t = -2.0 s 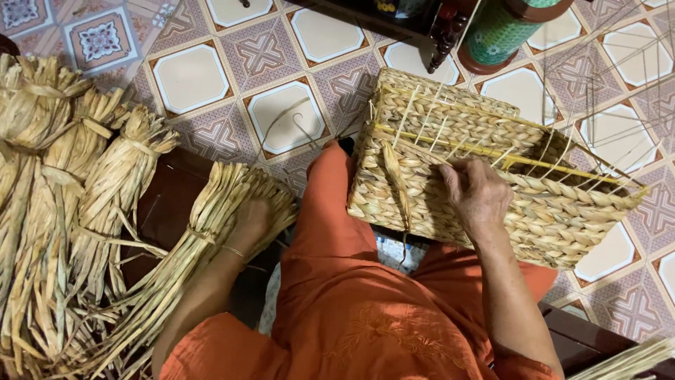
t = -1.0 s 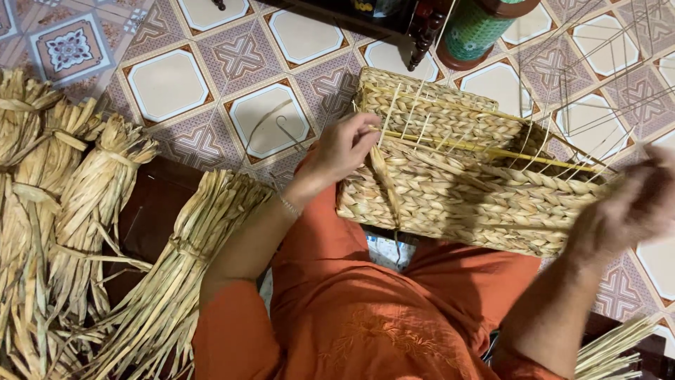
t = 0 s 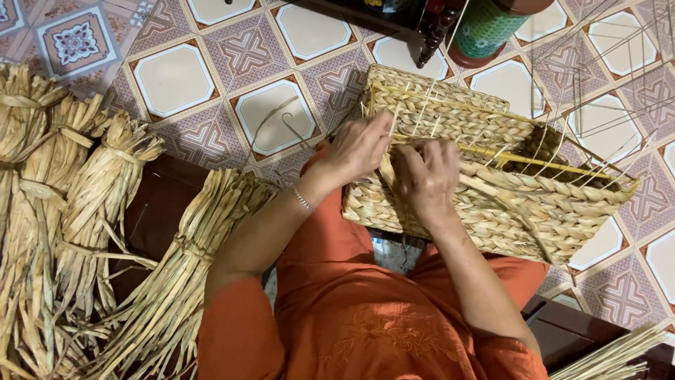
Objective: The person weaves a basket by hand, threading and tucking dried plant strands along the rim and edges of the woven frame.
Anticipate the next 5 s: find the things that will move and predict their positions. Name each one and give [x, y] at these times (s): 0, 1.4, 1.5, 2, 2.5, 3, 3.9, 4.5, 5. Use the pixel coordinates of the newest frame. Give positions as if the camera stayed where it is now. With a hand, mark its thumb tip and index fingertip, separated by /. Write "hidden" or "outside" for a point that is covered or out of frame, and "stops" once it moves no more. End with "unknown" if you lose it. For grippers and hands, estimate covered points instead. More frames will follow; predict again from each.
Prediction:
dried plant strand with thin dark tip: [389, 177] [458, 149] [461, 150] [457, 160] [426, 168] [449, 173] [437, 175] stops
long dried plant strand with curled tip: [501, 197] [475, 206] [477, 206] [484, 208] [444, 188] [483, 209] [493, 234] [500, 251] [458, 193]
left hand: [385, 131]/[389, 127] [416, 162]/[405, 156] [408, 153]/[404, 149] [406, 148]/[399, 145] [399, 141]/[399, 143] [397, 124]/[416, 99] [402, 175]/[425, 160] [408, 164]/[402, 164] [414, 142]/[416, 145]
right hand: [396, 151]/[403, 148] [479, 144]/[466, 144] [498, 152]/[480, 145] [488, 175]/[483, 169] [433, 158]/[447, 161] [469, 161]/[478, 159] [432, 167]/[427, 158] [434, 156]/[453, 157] [447, 172]/[455, 175]

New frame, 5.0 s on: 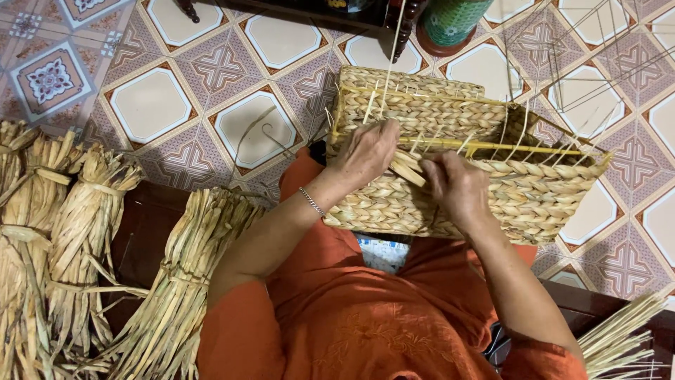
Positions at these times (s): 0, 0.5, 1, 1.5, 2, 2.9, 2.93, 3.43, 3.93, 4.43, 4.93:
woven rectangular basket: [460, 169] [456, 167] [458, 168] [455, 167] [451, 170] [454, 171] [454, 171] [445, 174] [449, 171] stops
dried plant strand with thin dark tip: [411, 164] [418, 169] [439, 179] [420, 170] [435, 179] [435, 179] [435, 179] [435, 179] [435, 179] hidden hidden
long dried plant strand with curled tip: [420, 182] [477, 238] [467, 206] [467, 227] [458, 211] [458, 211] [458, 211] [458, 211] [458, 211] hidden hidden
long golden dried plant strand: hidden hidden hidden hidden hidden [229, 257] [235, 240] [403, 186] [514, 188] [499, 190] [510, 180]
left hand: [388, 135]/[390, 138] [402, 146]/[408, 143] [413, 161]/[408, 155] [398, 141]/[402, 136] [295, 163]/[287, 158] [245, 238]/[235, 239] [247, 234]/[239, 234] [383, 211]/[380, 210] [394, 157]/[397, 139] [386, 165]/[379, 171] [394, 141]/[395, 131]
right hand: [425, 161]/[433, 163] [435, 178]/[438, 175] [436, 149]/[444, 146] [434, 159]/[447, 165] [457, 158]/[477, 173] [458, 165]/[475, 176] [460, 165]/[477, 174] [409, 195]/[403, 176] unknown

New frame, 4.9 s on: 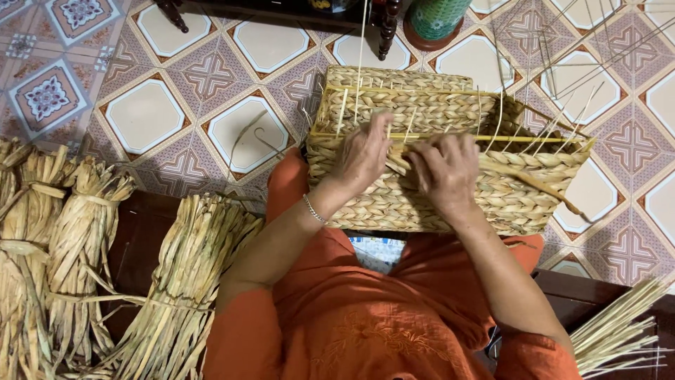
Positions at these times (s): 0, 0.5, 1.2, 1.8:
long golden dried plant strand: [506, 172] [509, 176] [444, 195] [423, 180]
left hand: [388, 137]/[388, 128] [397, 143]/[408, 136] [402, 166]/[416, 141] [398, 168]/[388, 170]
right hand: [407, 156]/[418, 153] [419, 174]/[419, 157] [425, 152]/[423, 157] [413, 146]/[428, 146]

